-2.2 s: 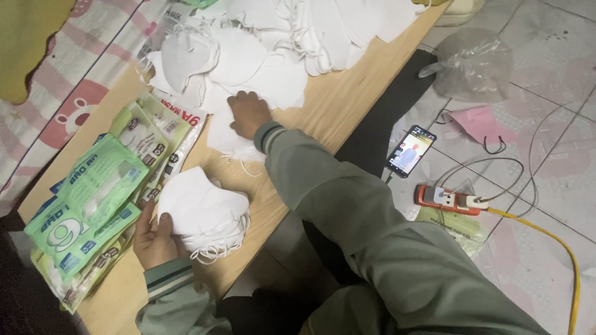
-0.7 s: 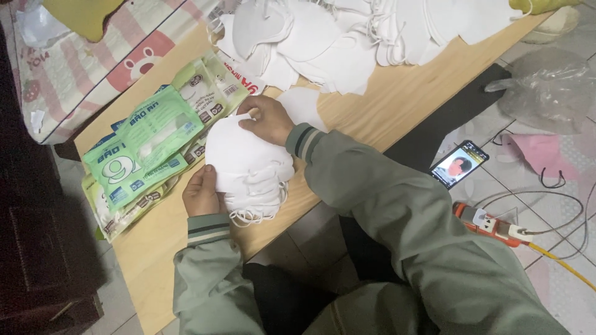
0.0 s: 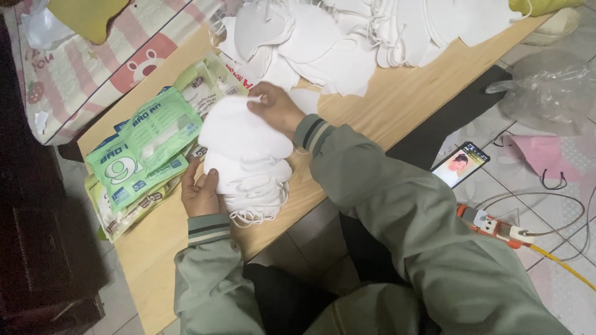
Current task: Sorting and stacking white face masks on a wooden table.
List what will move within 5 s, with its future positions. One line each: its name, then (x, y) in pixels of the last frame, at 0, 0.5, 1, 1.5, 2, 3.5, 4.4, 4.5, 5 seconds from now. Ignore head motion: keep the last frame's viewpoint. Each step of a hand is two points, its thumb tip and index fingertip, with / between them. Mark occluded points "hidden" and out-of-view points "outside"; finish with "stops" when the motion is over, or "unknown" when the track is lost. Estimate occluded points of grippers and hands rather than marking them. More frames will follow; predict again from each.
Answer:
white face mask: (242, 130) (246, 161) (246, 161) hidden hidden hidden hidden hidden hidden
white face mask: (303, 102) (303, 102) (295, 118) (254, 145) (196, 157) (264, 172) (259, 173) (256, 174) (249, 172)
left hand: (214, 172)/(197, 162) (214, 172)/(203, 164) (215, 173)/(199, 163) (204, 166)/(211, 163) (171, 175)/(159, 174) (221, 174)/(216, 160) (242, 175)/(230, 163) (239, 177)/(230, 165) (236, 177)/(227, 164)
right hand: (250, 101)/(249, 93) (240, 116)/(239, 108) (305, 106)/(304, 97) (248, 130)/(247, 115) (247, 130)/(243, 117) (243, 171)/(230, 126) (270, 109)/(268, 94) (288, 106)/(292, 86) (304, 113)/(299, 87)

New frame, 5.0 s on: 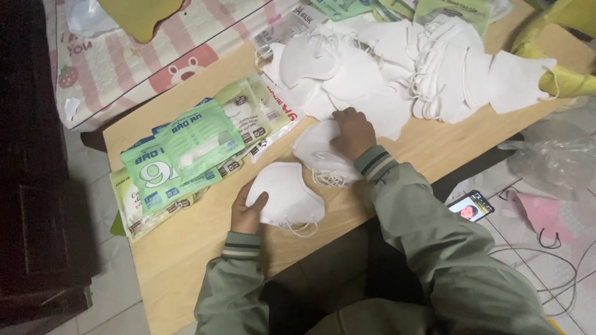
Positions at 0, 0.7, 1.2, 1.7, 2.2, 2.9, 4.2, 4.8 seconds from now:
white face mask: (321, 144) (292, 191) (287, 193) (287, 193) (287, 193) hidden hidden hidden
white face mask: hidden (322, 144) (322, 144) (318, 147) (314, 152) (291, 191) hidden hidden
white face mask: hidden hidden hidden hidden hidden (315, 146) (291, 191) (291, 191)
left hand: (265, 193)/(257, 179) (253, 181)/(261, 175) (267, 189)/(257, 174) (263, 189)/(259, 177) (263, 187)/(261, 177) (263, 188)/(259, 179) (261, 186)/(259, 179) (266, 188)/(262, 178)
right hand: (336, 141)/(334, 117) (290, 174)/(289, 161) (329, 139)/(335, 118) (338, 138)/(341, 126) (323, 128)/(322, 122) (318, 128)/(317, 122) (288, 165)/(288, 157) (335, 138)/(340, 118)

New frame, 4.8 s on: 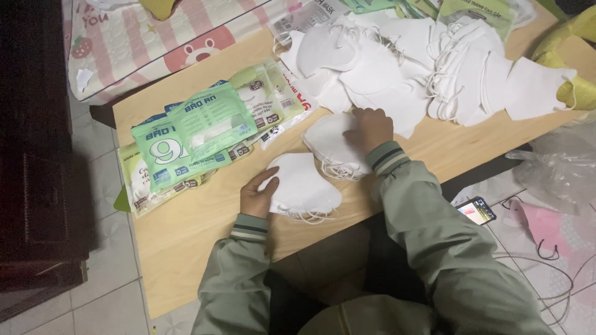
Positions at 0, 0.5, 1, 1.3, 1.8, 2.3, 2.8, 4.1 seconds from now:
white face mask: (333, 140) (331, 142) (303, 171) (302, 185) (300, 184) hidden hidden hidden
white face mask: hidden hidden (346, 131) (346, 131) (334, 140) (319, 159) (301, 184) hidden
white face mask: hidden hidden hidden hidden hidden hidden (343, 133) (300, 183)
right hand: (350, 134)/(355, 114) (338, 119)/(338, 114) (313, 142)/(309, 137) (307, 147)/(303, 142) (351, 133)/(355, 119) (324, 135)/(324, 127) (313, 137)/(310, 132) (300, 159)/(300, 153)

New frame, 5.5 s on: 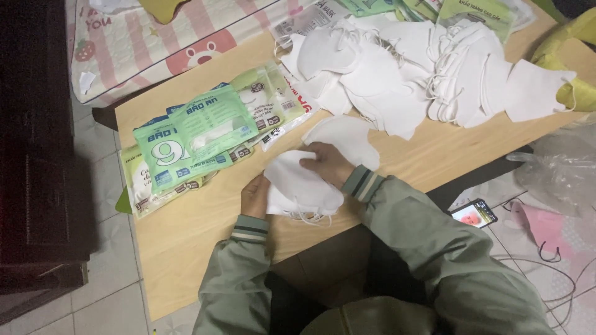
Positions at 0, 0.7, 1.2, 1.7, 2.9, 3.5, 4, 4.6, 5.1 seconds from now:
white face mask: (344, 136) (344, 136) (333, 141) (333, 134) (302, 186) hidden hidden hidden hidden
white face mask: hidden hidden hidden hidden (331, 141) (303, 175) (298, 187) (303, 188) (303, 188)
left hand: (270, 174)/(276, 171) (275, 177)/(269, 163) (276, 178)/(277, 170) (276, 177)/(276, 170) (274, 178)/(276, 170) (256, 170)/(268, 179) (270, 180)/(265, 173) (275, 180)/(273, 174) (275, 183)/(275, 173)
right hand: (299, 160)/(300, 150) (346, 136)/(355, 114) (349, 136)/(359, 113) (341, 117)/(344, 106) (350, 136)/(354, 114) (308, 147)/(307, 139) (330, 133)/(340, 118) (340, 133)/(343, 121) (335, 117)/(338, 108)

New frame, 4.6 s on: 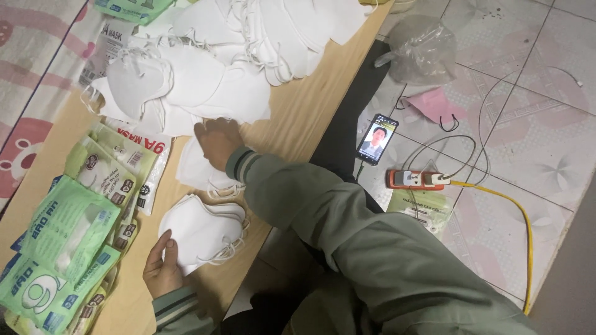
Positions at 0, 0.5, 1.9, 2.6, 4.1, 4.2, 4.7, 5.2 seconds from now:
white face mask: (202, 165) (197, 166) (207, 225) hidden hidden hidden hidden hidden
white face mask: hidden hidden (202, 167) (203, 226) hidden hidden hidden hidden
white face mask: hidden hidden hidden (212, 155) (172, 224) (148, 231) (152, 236) (151, 236)
white face mask: hidden hidden hidden hidden hidden (200, 170) (210, 156) (219, 171)
left hand: (172, 240)/(169, 233) (175, 242)/(168, 232) (182, 238)/(175, 231) (175, 238)/(175, 232) (147, 237)/(142, 228) (120, 243)/(114, 235) (132, 239)/(129, 231) (133, 245)/(101, 233)
right hand: (211, 147)/(205, 135) (188, 142)/(185, 130) (196, 149)/(193, 141) (183, 205)/(177, 197) (160, 194)/(156, 187) (171, 159)/(169, 147) (208, 146)/(202, 133) (200, 159)/(189, 148)

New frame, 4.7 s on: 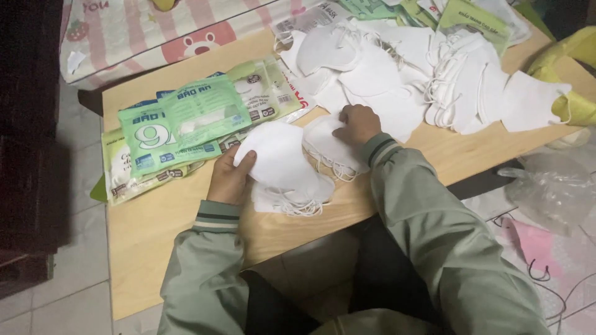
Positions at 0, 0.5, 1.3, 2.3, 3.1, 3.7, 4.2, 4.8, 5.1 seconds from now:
white face mask: (332, 140) (332, 154) (290, 160) (284, 163) (284, 164) hidden hidden hidden hidden
white face mask: hidden hidden hidden hidden (332, 136) (291, 156) (283, 165) stops
white face mask: hidden hidden hidden hidden hidden hidden (330, 137) (332, 134) (317, 135)
left hand: (256, 151)/(257, 144) (248, 155)/(234, 130) (256, 151)/(264, 147) (257, 156)/(239, 136) (254, 162)/(252, 146) (258, 152)/(253, 146) (258, 159)/(251, 140) (257, 159)/(255, 146) (254, 153)/(254, 146)
right hand: (339, 131)/(341, 119) (330, 135)/(327, 122) (301, 130)/(295, 127) (309, 117)/(305, 114) (340, 120)/(342, 110) (293, 147)/(296, 130) (332, 128)/(339, 109) (341, 127)/(342, 113) (319, 133)/(322, 118)

